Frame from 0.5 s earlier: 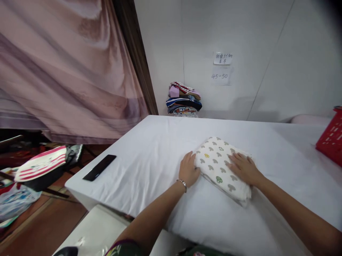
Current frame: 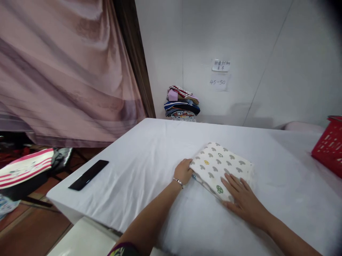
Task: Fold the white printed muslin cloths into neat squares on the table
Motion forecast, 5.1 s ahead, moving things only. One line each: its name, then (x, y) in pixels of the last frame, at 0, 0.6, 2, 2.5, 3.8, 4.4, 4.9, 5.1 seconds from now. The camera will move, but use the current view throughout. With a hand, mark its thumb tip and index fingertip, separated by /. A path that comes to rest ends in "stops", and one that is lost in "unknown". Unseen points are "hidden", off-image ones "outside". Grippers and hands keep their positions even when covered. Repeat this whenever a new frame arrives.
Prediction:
folded white printed muslin cloth: (222, 171) (225, 171) (225, 177) (204, 161) stops
left hand: (190, 168)/(193, 160) (202, 162)/(203, 153) (203, 165)/(201, 158) (189, 138)/(186, 136) (225, 172)/(223, 174) (226, 176)/(226, 172) (224, 176)/(223, 176) (225, 177)/(223, 176)
right hand: (226, 201)/(221, 179) (227, 205)/(220, 181) (221, 154)/(221, 148) (226, 165)/(229, 159) (233, 177)/(230, 178) (230, 173)/(226, 172) (236, 172)/(234, 175) (234, 177)/(238, 184)

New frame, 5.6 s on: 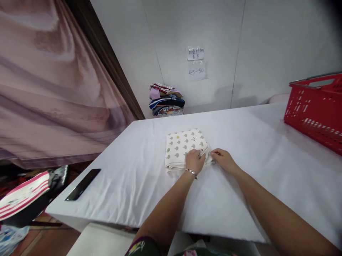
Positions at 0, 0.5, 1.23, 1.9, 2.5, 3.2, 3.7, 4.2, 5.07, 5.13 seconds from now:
left hand: (204, 155)/(202, 158) (202, 155)/(202, 154) (205, 159)/(203, 155) (199, 154)/(198, 157) (200, 155)/(199, 156) (206, 162)/(207, 157) (190, 168)/(190, 159) (174, 171)/(170, 161) (168, 170)/(169, 165) (167, 170)/(168, 166)
right hand: (212, 154)/(211, 156) (207, 153)/(207, 152) (209, 152)/(209, 155) (213, 159)/(210, 159) (208, 154)/(208, 156) (210, 150)/(210, 151) (208, 154)/(210, 147) (206, 157)/(210, 146) (206, 162)/(207, 150) (207, 161)/(207, 151)

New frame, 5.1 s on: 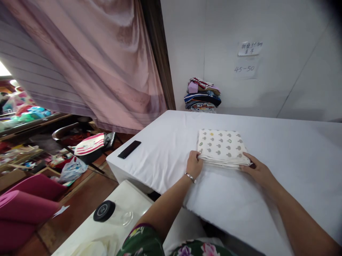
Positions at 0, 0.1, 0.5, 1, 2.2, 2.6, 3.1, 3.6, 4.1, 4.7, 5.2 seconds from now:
left hand: (198, 159)/(200, 156) (198, 159)/(199, 156) (198, 161)/(199, 155) (197, 159)/(201, 152) (205, 158)/(207, 156) (204, 155)/(205, 158) (204, 158)/(206, 160) (204, 158)/(205, 161) (212, 159)/(212, 159) stops
right hand: (242, 165)/(244, 154) (243, 165)/(243, 155) (244, 166)/(244, 154) (246, 164)/(244, 160) (237, 163)/(234, 160) (240, 161)/(236, 162) (238, 162)/(235, 163) (241, 163)/(238, 166) (236, 163)/(231, 163) (235, 165)/(229, 161) (229, 162)/(227, 164)

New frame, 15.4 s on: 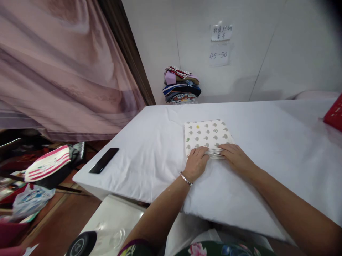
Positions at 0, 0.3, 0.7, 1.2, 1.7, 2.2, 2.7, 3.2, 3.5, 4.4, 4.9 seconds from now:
left hand: (206, 158)/(209, 159) (207, 156)/(209, 157) (207, 157)/(209, 158) (206, 157)/(210, 154) (209, 160)/(209, 159) (206, 159)/(208, 161) (204, 158)/(204, 159) (191, 161)/(190, 155) (189, 160)/(190, 156) (196, 154)/(199, 154) (192, 151)/(195, 151)
right hand: (225, 155)/(219, 156) (223, 156)/(218, 153) (225, 155)/(219, 151) (224, 158)/(218, 154) (224, 156)/(219, 153) (222, 159)/(216, 153) (219, 160)/(213, 156) (219, 160)/(213, 156) (216, 162)/(211, 153) (217, 155)/(212, 146) (222, 146)/(221, 139)

